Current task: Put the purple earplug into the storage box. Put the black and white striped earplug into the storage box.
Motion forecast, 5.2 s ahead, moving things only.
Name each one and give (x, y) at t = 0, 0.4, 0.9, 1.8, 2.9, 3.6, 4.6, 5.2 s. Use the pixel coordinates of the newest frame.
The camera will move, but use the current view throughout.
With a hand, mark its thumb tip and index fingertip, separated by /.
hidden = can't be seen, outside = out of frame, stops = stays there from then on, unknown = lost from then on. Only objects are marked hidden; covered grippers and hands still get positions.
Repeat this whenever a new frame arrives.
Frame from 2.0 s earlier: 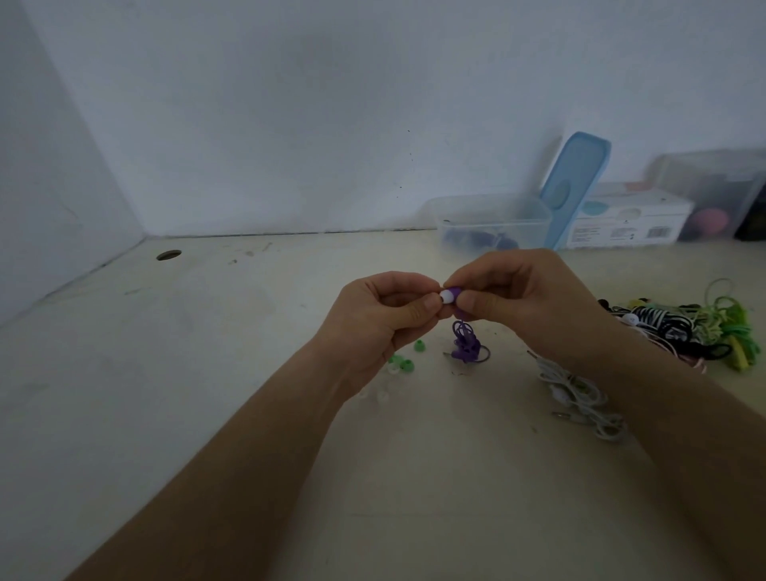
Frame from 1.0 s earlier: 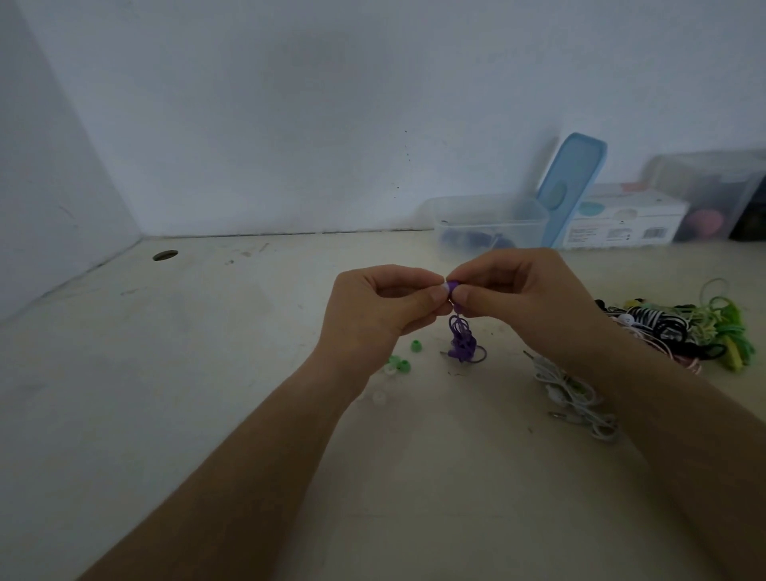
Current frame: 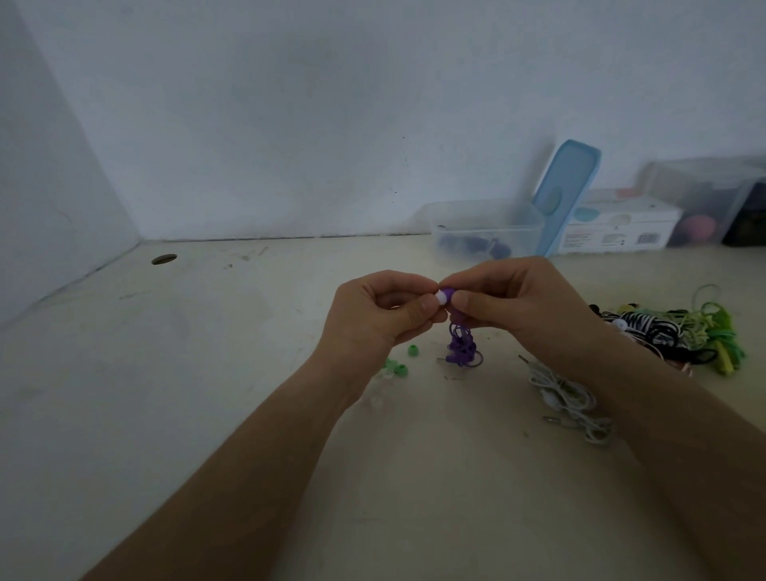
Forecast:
purple earphones: (461, 341) (461, 341) (460, 342) (495, 201) (475, 228) stops
black and white striped earphones: (650, 325) (650, 325) (650, 325) (650, 325) (650, 325) (634, 269) (488, 308) (472, 376)
left hand: (441, 299)/(438, 289) (441, 294)/(449, 278) (431, 294)/(440, 284) (476, 197)/(476, 180) (588, 314)/(585, 303) (641, 347)/(633, 323) (441, 311)/(446, 301) (452, 337)/(451, 324)
right hand: (455, 299)/(440, 285) (457, 294)/(452, 284) (463, 308)/(438, 305) (499, 186)/(498, 184) (635, 269)/(617, 264) (658, 264)/(658, 255) (520, 303)/(499, 295) (466, 340)/(455, 331)

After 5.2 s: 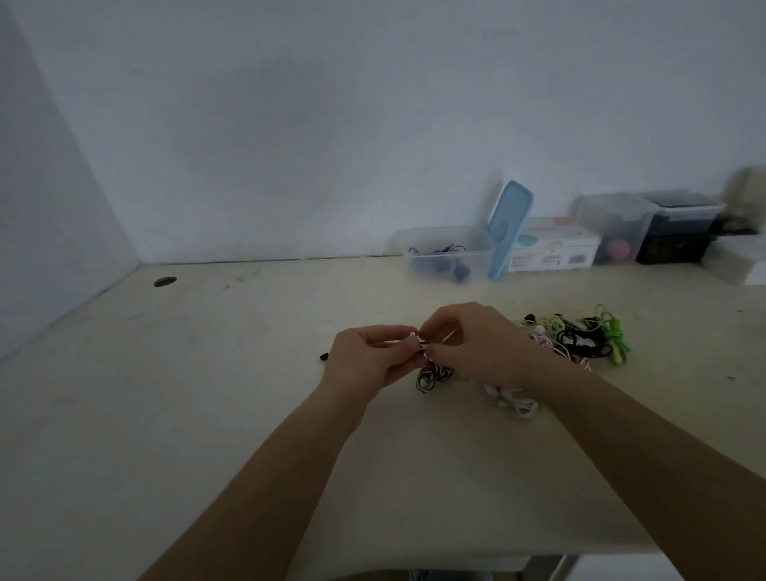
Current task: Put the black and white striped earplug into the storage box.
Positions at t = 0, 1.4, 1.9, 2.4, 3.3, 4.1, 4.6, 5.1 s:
black and white striped earphones: (432, 373) (444, 331) (435, 340) (424, 345) (416, 346) stops
black ear tip: (324, 357) hidden hidden (396, 304) (399, 304) (400, 308) (398, 308) (396, 315)
left hand: (416, 343)/(416, 333) (325, 354)/(329, 345) (332, 322)/(330, 318) (389, 313)/(396, 298) (400, 315)/(401, 296) (394, 317)/(398, 301) stops
right hand: (427, 345)/(419, 339) (418, 297)/(407, 299) (412, 303)/(403, 302) (408, 305)/(402, 297) (413, 307)/(407, 298) (413, 308)/(406, 302) (412, 307)/(408, 301) (410, 317)/(404, 308)

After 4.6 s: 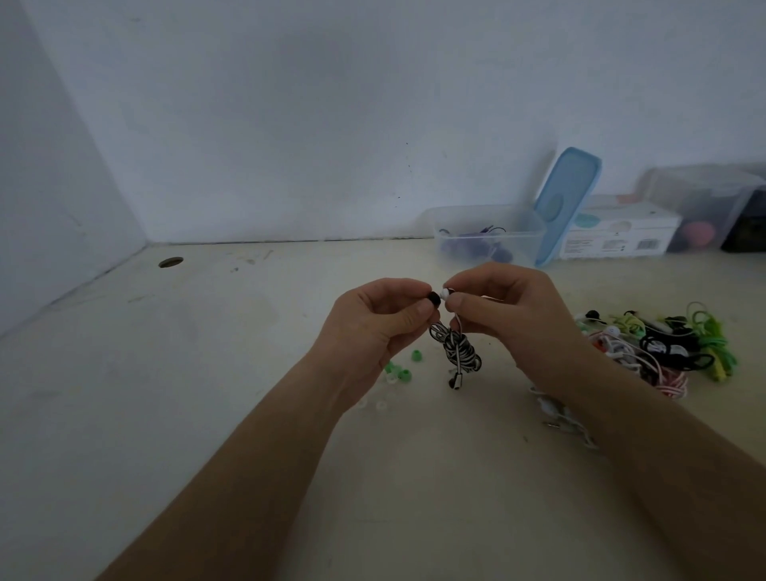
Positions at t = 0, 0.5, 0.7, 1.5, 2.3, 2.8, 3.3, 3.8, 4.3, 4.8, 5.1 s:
black ear tip: (433, 300) (430, 308) (430, 310) (434, 312) (436, 317) (436, 311) (437, 301) (438, 299) stops
left hand: (426, 310)/(430, 292) (427, 317)/(431, 297) (423, 321)/(429, 301) (425, 322)/(433, 304) (427, 323)/(432, 310) (431, 316)/(433, 302) (430, 309)/(435, 294) (431, 307)/(437, 286) stops
right hand: (450, 299)/(446, 290) (447, 310)/(439, 299) (446, 312)/(437, 300) (446, 315)/(438, 301) (448, 320)/(437, 310) (445, 310)/(438, 298) (448, 302)/(441, 293) (449, 300)/(449, 287) (446, 303)/(452, 287) (451, 295)/(447, 281) (451, 296)/(449, 283)

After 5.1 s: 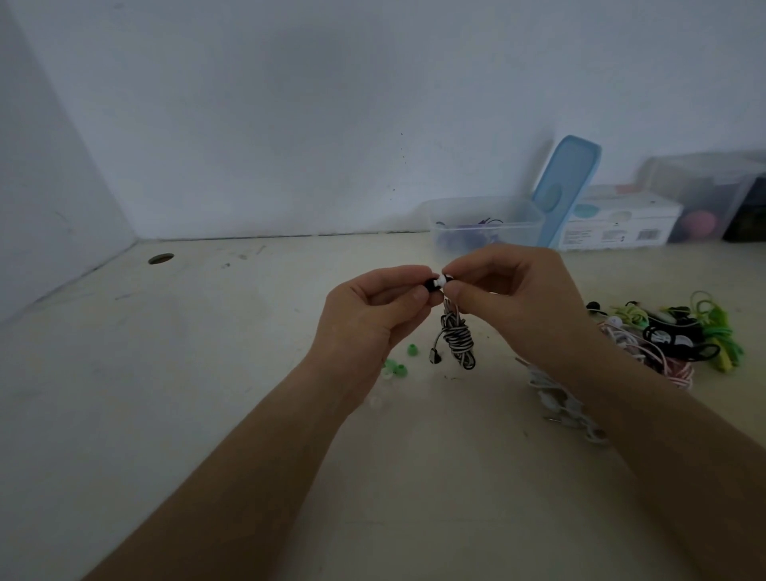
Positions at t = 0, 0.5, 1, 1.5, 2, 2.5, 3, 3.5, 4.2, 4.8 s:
black and white striped earphones: (457, 337) (464, 357) (461, 357) (453, 352) (455, 350) (455, 351) (456, 343) (459, 343) (461, 344) (470, 333)
black ear tip: (431, 285) (430, 302) (430, 305) (430, 299) (432, 304) (437, 300) (437, 290) (439, 290) (444, 288) (460, 274)
left hand: (424, 297)/(430, 274) (424, 309)/(424, 293) (427, 313)/(425, 302) (429, 307)/(427, 297) (427, 311)/(426, 304) (432, 308)/(426, 299) (428, 296)/(432, 285) (433, 295)/(434, 283) (417, 285)/(428, 274) (453, 348)/(456, 321)
right hand: (447, 286)/(445, 273) (446, 305)/(435, 291) (442, 307)/(436, 291) (439, 300)/(435, 285) (441, 305)/(433, 293) (444, 303)/(438, 292) (446, 293)/(443, 281) (446, 296)/(443, 282) (452, 292)/(448, 266) (464, 279)/(450, 273)

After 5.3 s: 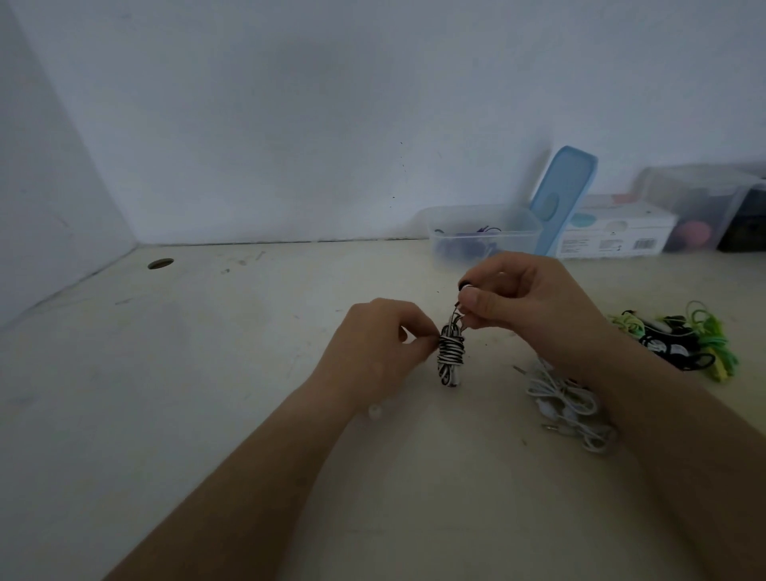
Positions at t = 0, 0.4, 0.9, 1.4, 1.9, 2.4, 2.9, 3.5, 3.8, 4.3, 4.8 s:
black and white striped earphones: (451, 350) (439, 337) (444, 348) (446, 358) stops
black ear tip: (463, 284) (470, 302) (478, 322) (486, 342) hidden hidden hidden hidden hidden hidden hidden
black ear tip: hidden hidden hidden hidden hidden hidden (353, 345) (374, 336) (385, 332) (405, 324) (423, 333)
left hand: (439, 336)/(441, 339) (419, 310)/(419, 312) (421, 323)/(414, 309) (428, 334)/(430, 314) (434, 330)/(426, 307) (440, 326)/(426, 307) (344, 315)/(353, 310) (351, 355)/(362, 346) (351, 349)/(362, 341) (396, 324)/(404, 319) (424, 339)/(426, 321)
right hand: (463, 296)/(464, 290) (463, 291)/(467, 300) (459, 327)/(478, 350) (491, 316)/(485, 331) (447, 298)/(424, 291) (431, 320)/(422, 314) (433, 333)/(434, 322) (443, 336)/(432, 327) stops

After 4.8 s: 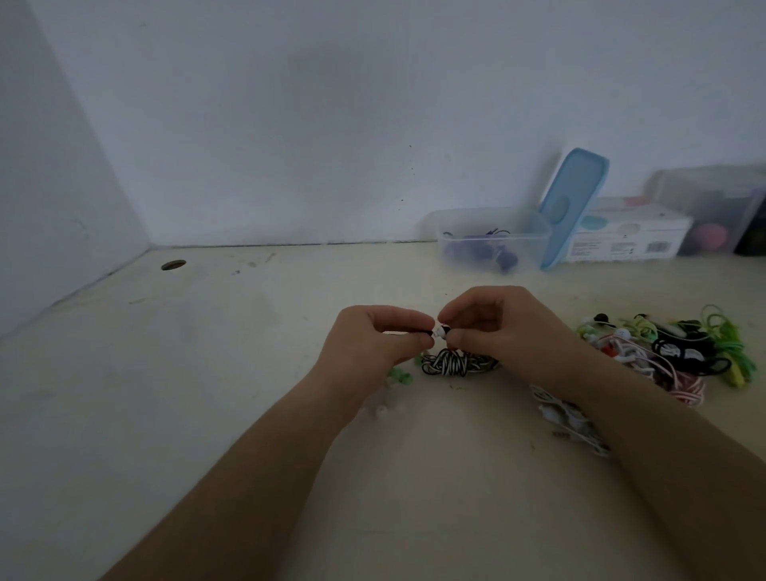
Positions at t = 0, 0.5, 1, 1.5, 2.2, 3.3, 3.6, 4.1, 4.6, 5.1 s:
black and white striped earphones: (454, 362) (454, 362) (454, 362) (455, 362) (456, 362) (455, 361) (455, 360) (472, 359) (465, 283) (490, 186)
black ear tip: (430, 334) (429, 331) (431, 328) (434, 328) (440, 331) (442, 325) (439, 327) hidden hidden hidden
left hand: (431, 340)/(433, 322) (430, 340)/(428, 318) (433, 340)/(428, 315) (427, 334)/(425, 315) (435, 336)/(430, 318) (441, 334)/(444, 310) (442, 333)/(448, 311) (459, 362)/(472, 339) (459, 298)/(458, 268) (486, 196)/(478, 178)
right hand: (448, 337)/(441, 323) (446, 333)/(442, 322) (445, 333)/(441, 323) (447, 333)/(443, 322) (450, 335)/(445, 324) (450, 331)/(451, 308) (482, 305)/(461, 300) (506, 370)/(473, 346) (486, 291)/(475, 278) (507, 187)/(504, 181)

